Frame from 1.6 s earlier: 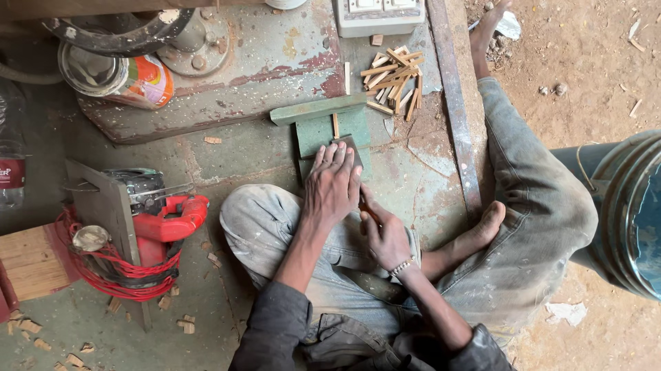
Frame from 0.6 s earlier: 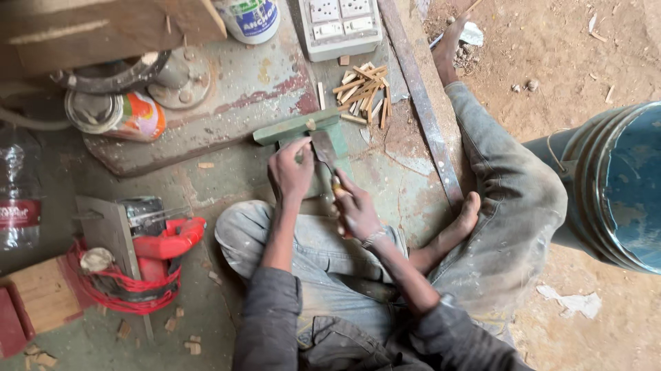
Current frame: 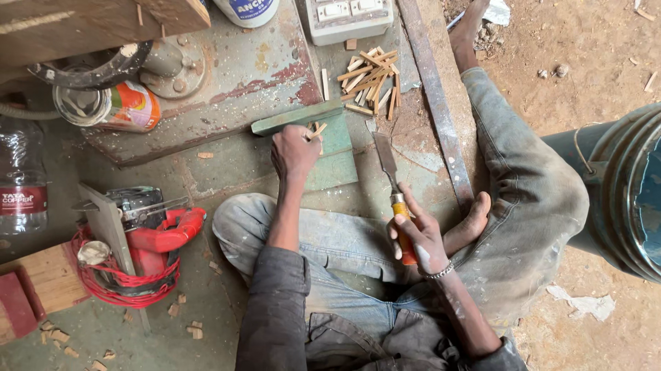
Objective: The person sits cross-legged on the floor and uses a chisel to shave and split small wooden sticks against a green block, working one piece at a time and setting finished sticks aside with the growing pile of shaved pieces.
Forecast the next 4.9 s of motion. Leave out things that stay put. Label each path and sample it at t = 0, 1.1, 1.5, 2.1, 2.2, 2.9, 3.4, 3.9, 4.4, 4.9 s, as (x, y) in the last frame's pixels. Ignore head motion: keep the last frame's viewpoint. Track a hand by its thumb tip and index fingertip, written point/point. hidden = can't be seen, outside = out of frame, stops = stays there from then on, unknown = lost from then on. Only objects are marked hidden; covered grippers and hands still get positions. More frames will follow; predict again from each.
wide chisel with orange handle: (395, 191) (362, 195) (362, 191) (378, 185) (376, 191) (359, 193) (354, 181) (349, 171) (359, 194) (359, 193)
small wooden stick: (316, 132) (330, 130) stops
left hand: (319, 137)/(313, 136) (362, 186)/(347, 161) (360, 177)/(347, 153) (338, 176)/(333, 151) (351, 188)/(346, 160) (358, 184)/(347, 158) (355, 167)/(343, 142) (349, 159)/(340, 132) (358, 183)/(347, 155) (357, 177)/(352, 152)
right hand: (398, 217)/(401, 185) (368, 220)/(363, 193) (367, 214)/(364, 187) (379, 213)/(387, 174) (380, 223)/(384, 187) (365, 219)/(367, 190) (361, 202)/(361, 176) (352, 193)/(356, 163) (364, 219)/(365, 190) (363, 213)/(364, 184)

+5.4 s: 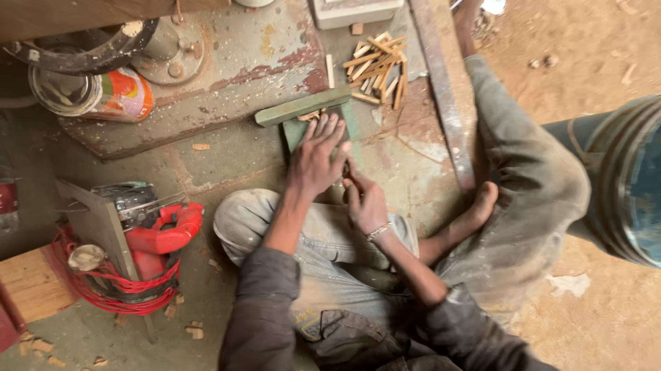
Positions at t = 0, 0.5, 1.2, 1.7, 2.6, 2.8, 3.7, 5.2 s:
wide chisel with orange handle: (345, 167) (397, 172) (403, 166) (410, 170) (384, 229) (392, 227) (398, 228) (402, 229)
small wooden stick: (327, 119) (328, 118) (356, 191) (378, 221) (385, 160) (379, 168) (384, 184) (394, 190)
left hand: (346, 144)/(340, 123) (329, 127)/(321, 120) (353, 195)/(357, 187) (369, 226)/(374, 212) (371, 190)/(361, 155) (368, 189)/(351, 154) (376, 193)/(359, 162) (385, 197)/(365, 165)
right hand: (347, 181)/(349, 155) (402, 194)/(401, 167) (405, 189)/(408, 160) (409, 195)/(414, 164) (389, 257)/(390, 220) (396, 254)/(403, 221) (402, 256)/(403, 220) (407, 256)/(409, 221)

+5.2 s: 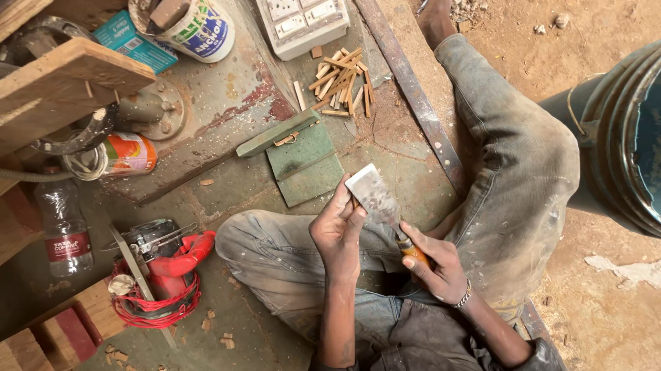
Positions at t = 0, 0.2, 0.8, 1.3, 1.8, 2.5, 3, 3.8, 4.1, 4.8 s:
wide chisel with orange handle: (399, 233) (408, 212) (412, 195) (411, 188) (411, 183) (413, 184) (420, 193) (395, 201) (385, 207) (417, 201)
small wooden stick: (354, 200) (372, 204) (231, 179) (222, 178) stops
red circular saw with wrapped cord: (155, 274) (155, 274) (155, 274) (145, 271) (141, 247) (70, 282) (52, 311) (156, 354) outside (191, 344)
left hand: (363, 206)/(345, 177) (375, 215)/(361, 188) (241, 181)/(225, 174) (208, 252)/(204, 238) (201, 210)/(206, 212) (201, 255)/(190, 257) (183, 248)/(116, 263) (246, 311)/(188, 306) (273, 316)/(250, 305) (196, 292)/(196, 287)
right hand: (406, 260)/(404, 224) (415, 245)/(420, 208) (413, 225)/(419, 187) (416, 217)/(418, 178) (416, 212)/(418, 177) (409, 218)/(409, 202) (406, 219)/(414, 218) (380, 223)/(390, 214) (374, 231)/(384, 230) (402, 225)/(410, 225)

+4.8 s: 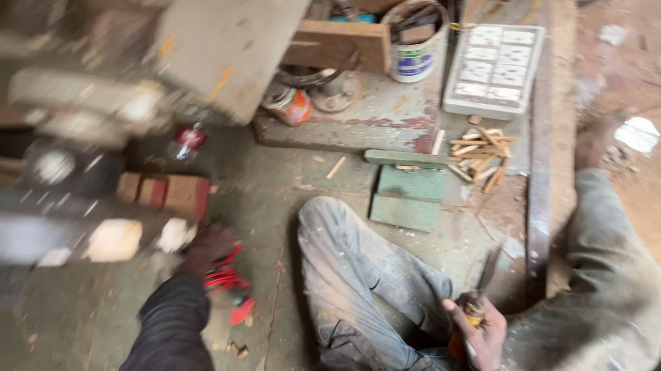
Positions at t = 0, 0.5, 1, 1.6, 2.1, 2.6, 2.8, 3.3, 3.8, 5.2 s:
wide chisel with orange handle: (478, 296) (461, 289) (515, 286) (501, 277) (497, 276) (440, 267) (423, 254) (420, 246) (422, 239) (425, 246)
small wooden stick: (460, 172) (460, 172) (430, 177) (399, 183) (410, 183) (418, 183) stops
red circular saw with wrapped cord: (222, 276) (205, 246) (208, 247) (215, 249) stops
left hand: (239, 239)/(240, 235) (213, 231)/(216, 226) (454, 181)/(463, 178) (400, 185)/(395, 179) (414, 183)/(408, 181) (413, 178)/(413, 174) (410, 210)/(412, 198) (422, 230)/(419, 215) (423, 222)/(425, 208) (430, 236)/(431, 210)
right hand: (451, 306)/(458, 312) (433, 296)/(444, 305) (480, 282)/(487, 294) (473, 280)/(477, 290) (474, 287)/(484, 277) (428, 288)/(449, 255) (415, 270)/(427, 236) (415, 268)/(419, 244) (416, 257)/(421, 233) (421, 258)/(420, 250)

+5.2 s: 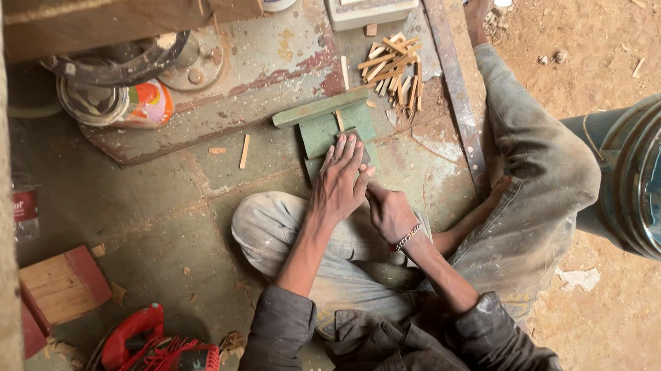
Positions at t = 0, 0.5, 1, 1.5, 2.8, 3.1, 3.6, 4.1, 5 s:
wide chisel with orange handle: (368, 181) (365, 174) (350, 154) (389, 181) (375, 194) (374, 192) (368, 177) (348, 152) (439, 163)
left hand: (369, 171)/(357, 143) (363, 157)/(358, 136) (356, 127)/(346, 106) (330, 158)/(327, 138) (368, 182)/(359, 158) (366, 177)/(359, 155) (358, 155)/(354, 136) (353, 127)/(338, 108) (354, 93)/(351, 99)
right hand: (369, 195)/(364, 187) (366, 187)/(359, 167) (346, 158)/(342, 152) (394, 209)/(393, 176) (388, 225)/(386, 197) (387, 222)/(384, 193) (377, 200)/(374, 174) (349, 161)/(348, 142) (444, 191)/(447, 165)

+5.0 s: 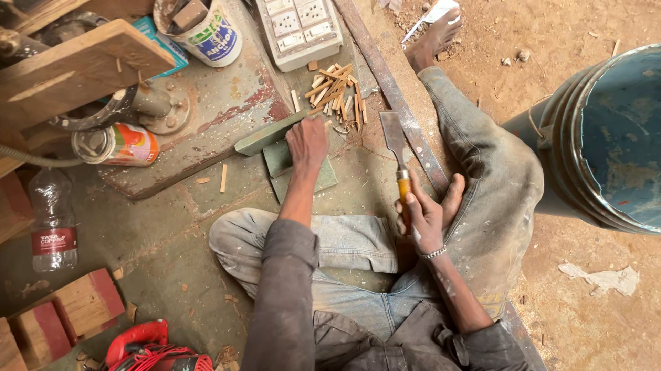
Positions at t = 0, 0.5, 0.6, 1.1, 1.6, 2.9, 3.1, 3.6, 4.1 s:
wide chisel with orange handle: (402, 170) (383, 176) (380, 175) (342, 202) (339, 201) (333, 182) (330, 185) (361, 175) (369, 172)
small wooden stick: (292, 149) (294, 152) (298, 152) (298, 142) (298, 142) (298, 142) (298, 142) (298, 142) (317, 144)
left hand: (321, 122)/(319, 127) (297, 147)/(293, 147) (299, 141)/(296, 141) (291, 143)/(296, 142) (328, 185)/(322, 170) (331, 166)/(321, 147) (326, 161)/(318, 145) (306, 153)/(299, 148) (319, 152)/(320, 141)
right hand: (409, 195)/(411, 171) (391, 201)/(393, 177) (390, 205)/(392, 179) (356, 229)/(351, 200) (352, 227)/(346, 197) (347, 206)/(339, 179) (337, 204)/(333, 180) (373, 199)/(373, 177) (381, 199)/(381, 175)

